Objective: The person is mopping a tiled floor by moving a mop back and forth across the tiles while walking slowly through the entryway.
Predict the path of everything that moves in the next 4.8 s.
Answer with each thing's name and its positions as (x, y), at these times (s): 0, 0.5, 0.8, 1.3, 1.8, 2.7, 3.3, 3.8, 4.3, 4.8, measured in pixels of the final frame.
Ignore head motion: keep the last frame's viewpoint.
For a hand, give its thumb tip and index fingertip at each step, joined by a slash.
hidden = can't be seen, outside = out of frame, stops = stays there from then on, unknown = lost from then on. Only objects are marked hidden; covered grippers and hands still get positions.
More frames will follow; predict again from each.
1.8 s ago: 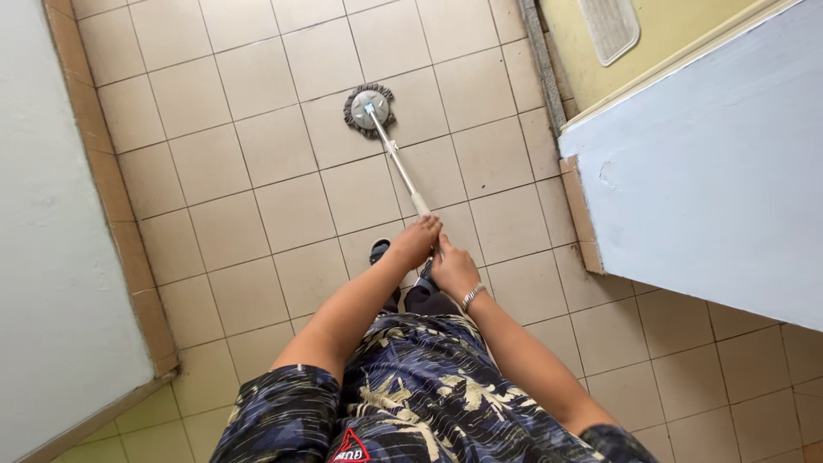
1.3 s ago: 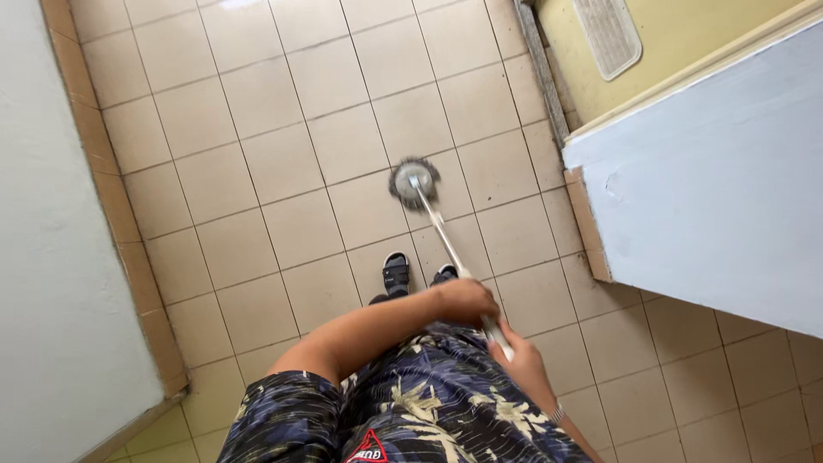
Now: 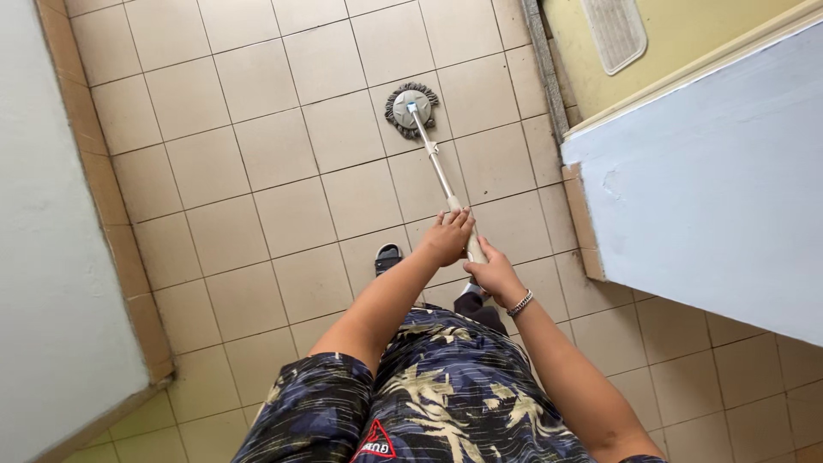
spin mop with white handle and round grey head: (431, 150) (503, 225) (469, 162) (517, 212) (493, 142) (549, 161) (585, 160) (633, 242) (596, 171) (536, 222)
left hand: (465, 249)/(471, 218) (556, 311)/(549, 287) (505, 260)/(503, 226) (573, 321)/(573, 300) (517, 253)/(537, 227) (578, 281)/(591, 256) (610, 274)/(615, 241) (689, 366)/(693, 346) (619, 286)/(628, 265) (606, 314)/(598, 302)
right hand: (465, 266)/(478, 236) (578, 337)/(564, 308) (517, 268)/(509, 255) (588, 324)/(581, 303) (528, 257)/(538, 243) (596, 287)/(599, 270) (611, 274)/(611, 261) (713, 373)/(706, 354) (641, 286)/(636, 272) (626, 313)/(618, 297)

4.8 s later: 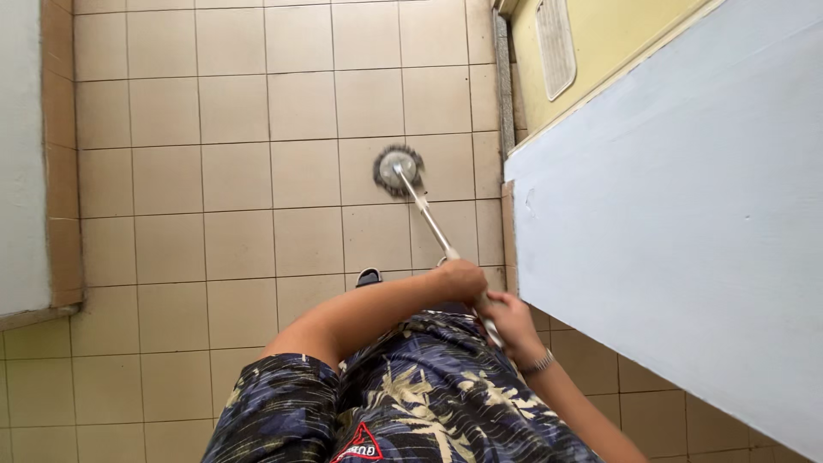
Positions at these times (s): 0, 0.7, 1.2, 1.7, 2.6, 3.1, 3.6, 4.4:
spin mop with white handle and round grey head: (422, 206) (367, 228) (351, 202) (353, 230) (305, 256) (280, 326) (204, 279) (178, 290)
left hand: (469, 308)/(467, 297) (413, 325)/(413, 312) (403, 315)/(395, 293) (425, 310)/(425, 291) (387, 306)/(381, 287) (382, 382)/(373, 372) (306, 329)/(299, 311) (289, 321)/(277, 302)
right hand: (480, 307)/(484, 294) (419, 318)/(425, 304) (403, 301)/(407, 294) (429, 315)/(428, 307) (384, 312)/(387, 304) (379, 378)/(384, 367) (288, 338)/(293, 338) (267, 323)/(274, 319)

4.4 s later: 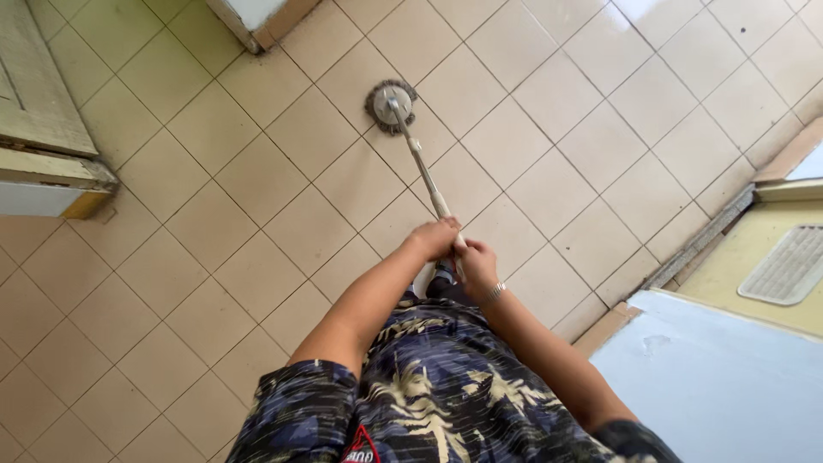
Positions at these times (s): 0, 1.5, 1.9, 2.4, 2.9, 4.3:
spin mop with white handle and round grey head: (415, 148) (376, 105) (343, 148) (311, 58) (305, 85) (329, 161)
left hand: (454, 250)/(457, 227) (413, 219)/(419, 189) (395, 245)/(391, 234) (353, 165)/(361, 134) (361, 180)/(359, 169) (305, 283)/(327, 280)
right hand: (456, 241)/(454, 240) (414, 202)/(419, 204) (403, 229)/(407, 237) (357, 148)/(366, 153) (361, 159)/(372, 166) (315, 291)/(321, 294)

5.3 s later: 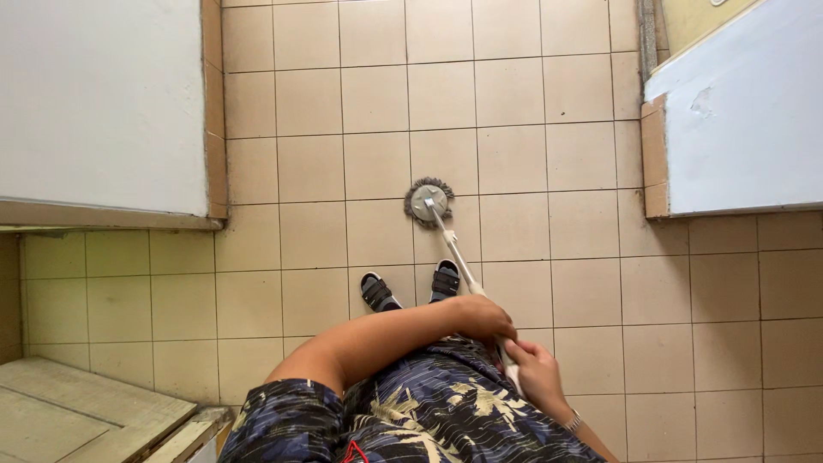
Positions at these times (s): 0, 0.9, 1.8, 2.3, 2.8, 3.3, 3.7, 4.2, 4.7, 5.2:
spin mop with white handle and round grey head: (450, 239) (462, 255) (487, 249) (468, 176) (474, 256) (512, 206) (554, 254) (549, 202) (562, 203) (575, 202)
left hand: (493, 347)/(510, 341) (482, 372)/(501, 368) (503, 367)/(520, 360) (457, 286)/(482, 264) (473, 363)/(489, 365) (508, 321)/(532, 307) (569, 361)/(586, 353) (560, 314)/(575, 305) (570, 308)/(589, 305) (593, 326)/(612, 317)
right hand: (509, 340)/(508, 342) (507, 369)/(503, 370) (528, 361)/(513, 360) (475, 276)/(476, 279) (491, 379)/(486, 378) (532, 319)/(528, 318) (604, 363)/(593, 366) (585, 313)/(578, 313) (593, 312)/(593, 309) (627, 339)/(634, 320)

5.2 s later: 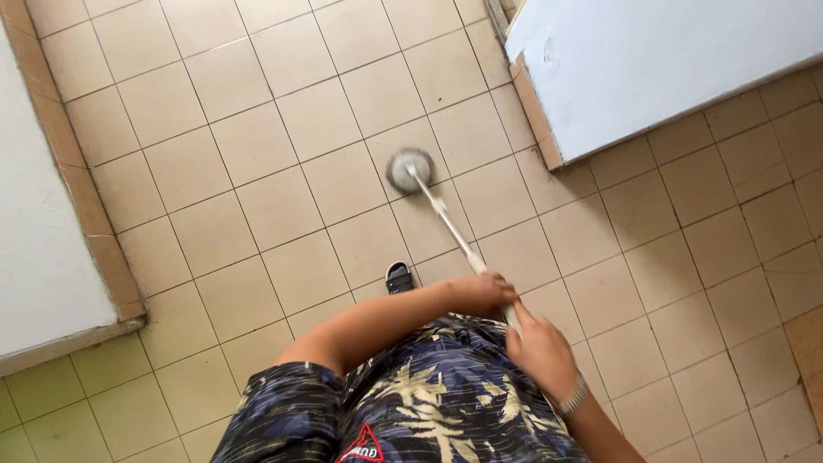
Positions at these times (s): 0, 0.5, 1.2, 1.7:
spin mop with white handle and round grey head: (438, 207) (443, 161) (507, 183) (521, 173)
left hand: (497, 317)/(512, 301) (489, 259)/(500, 239) (551, 283)/(567, 267) (579, 289)/(589, 271)
right hand: (512, 330)/(518, 306) (496, 262)/(498, 241) (579, 285)/(579, 266) (604, 283)/(604, 264)

